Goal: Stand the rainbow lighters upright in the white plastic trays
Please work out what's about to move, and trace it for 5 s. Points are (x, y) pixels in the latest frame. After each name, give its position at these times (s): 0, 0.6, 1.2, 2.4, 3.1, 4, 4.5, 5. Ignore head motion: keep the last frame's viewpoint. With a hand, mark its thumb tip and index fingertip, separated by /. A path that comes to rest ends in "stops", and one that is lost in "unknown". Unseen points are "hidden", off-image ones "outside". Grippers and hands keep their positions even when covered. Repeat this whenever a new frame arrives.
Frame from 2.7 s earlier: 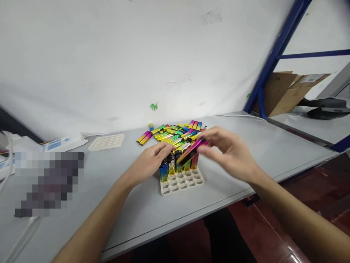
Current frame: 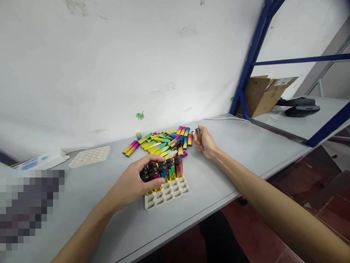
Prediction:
silver and gold lighter: (199, 136) (198, 137) (193, 137) (166, 174) (165, 179) stops
silver and gold lighter: hidden hidden hidden (190, 142) (197, 139) stops
right hand: (198, 125)/(198, 138) (197, 127)/(199, 139) (191, 132)/(194, 134) (169, 179)/(180, 180) (196, 138)/(199, 137) (192, 134)/(194, 132) (199, 130)/(203, 143) (197, 131)/(202, 144)

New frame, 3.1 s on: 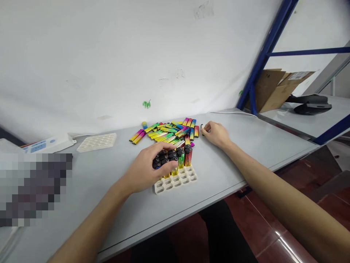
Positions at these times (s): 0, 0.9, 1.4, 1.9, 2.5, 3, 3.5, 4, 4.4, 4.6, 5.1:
silver and gold lighter: (203, 131) (205, 129) (209, 130) (207, 130) (206, 131) (202, 138) (199, 139) (208, 135) (181, 163) stops
right hand: (203, 130)/(205, 129) (201, 124)/(202, 123) (207, 121)/(211, 135) (206, 122)/(210, 135) (205, 120)/(207, 135) (196, 129)/(200, 136) (196, 129)/(199, 135) (212, 125)/(211, 129) (186, 167)/(185, 162) (185, 164)/(185, 161) (198, 123)/(197, 128)

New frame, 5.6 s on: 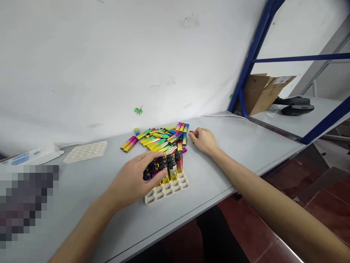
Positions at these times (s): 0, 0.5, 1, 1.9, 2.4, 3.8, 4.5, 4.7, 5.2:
red and gold lighter: (191, 134) (193, 131) (198, 128) (198, 133) (198, 132) (185, 165) (183, 166) stops
right hand: (191, 133)/(194, 137) (198, 133)/(195, 131) (196, 132)/(195, 128) (198, 123)/(200, 137) (198, 124)/(200, 138) (186, 160)/(190, 155) (185, 166)/(188, 157) (184, 169)/(188, 159) (182, 151)/(178, 146)

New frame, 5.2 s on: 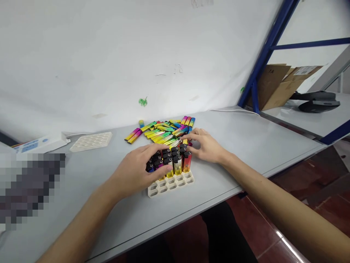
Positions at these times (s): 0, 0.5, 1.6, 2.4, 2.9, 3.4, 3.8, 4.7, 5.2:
white plastic tray with lighters: (170, 183) (170, 183) (170, 183) (170, 183) (170, 183) (170, 183) (170, 183) (171, 180) (158, 176)
red and gold lighter: (185, 140) (194, 128) (205, 128) (211, 128) (212, 129) (164, 182) (146, 192) (152, 180) (138, 176)
left hand: (170, 165)/(168, 150) (170, 164)/(169, 150) (169, 163)/(166, 150) (159, 164)/(154, 140) (154, 194)/(141, 154) (158, 200)/(144, 157) (158, 204)/(146, 161) (156, 200)/(147, 162) (143, 190)/(138, 173)
right hand: (187, 145)/(183, 140) (201, 123)/(200, 126) (202, 126)/(199, 125) (212, 116)/(212, 132) (216, 118)/(206, 128) (169, 178)/(173, 166) (148, 192)/(147, 185) (180, 162)/(174, 141) (201, 156)/(198, 148)

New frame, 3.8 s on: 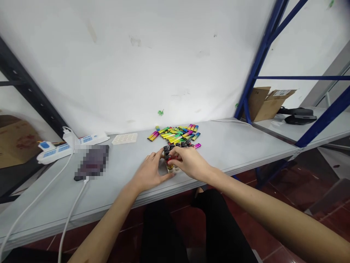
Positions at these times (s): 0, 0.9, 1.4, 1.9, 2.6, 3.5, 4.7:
white plastic tray with lighters: (174, 167) (182, 164) (172, 163) (172, 164) (158, 168) (149, 172) (157, 158)
red and gold lighter: (170, 162) (171, 161) (162, 158) (160, 158) (147, 160) (137, 167) (145, 156)
magenta and gold lighter: (196, 146) (196, 146) (196, 146) (193, 145) (199, 128) (202, 132) (174, 136)
left hand: (175, 174)/(167, 149) (173, 172)/(167, 150) (164, 168)/(160, 158) (163, 169)/(159, 151) (152, 169)/(151, 161) (141, 177)/(137, 169) (150, 165)/(142, 148)
right hand: (171, 162)/(170, 158) (189, 148)/(185, 137) (203, 150)/(201, 145) (198, 142)/(199, 142) (200, 121)/(196, 129) (201, 126)/(203, 136) (171, 139)/(173, 137)

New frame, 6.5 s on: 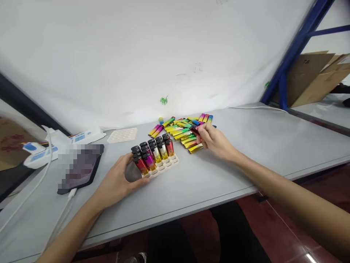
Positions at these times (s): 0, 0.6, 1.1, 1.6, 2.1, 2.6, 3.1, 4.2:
red and gold lighter: (196, 132) (212, 134) (212, 135) (201, 134) (160, 161) stops
silver and gold lighter: hidden hidden hidden hidden (199, 149) (200, 147) (200, 146) (219, 136)
left hand: (149, 176)/(140, 154) (149, 176)/(141, 160) (149, 177)/(141, 161) (150, 178)/(143, 157) (152, 180)/(144, 155) (151, 179)/(145, 155) (151, 179)/(144, 156) (149, 177)/(143, 160)
right hand: (199, 130)/(199, 135) (210, 124)/(215, 139) (211, 124)/(215, 139) (203, 128)/(200, 136) (157, 164)/(159, 158) (159, 160)/(174, 167) (208, 150)/(208, 146) (219, 125)/(219, 145)

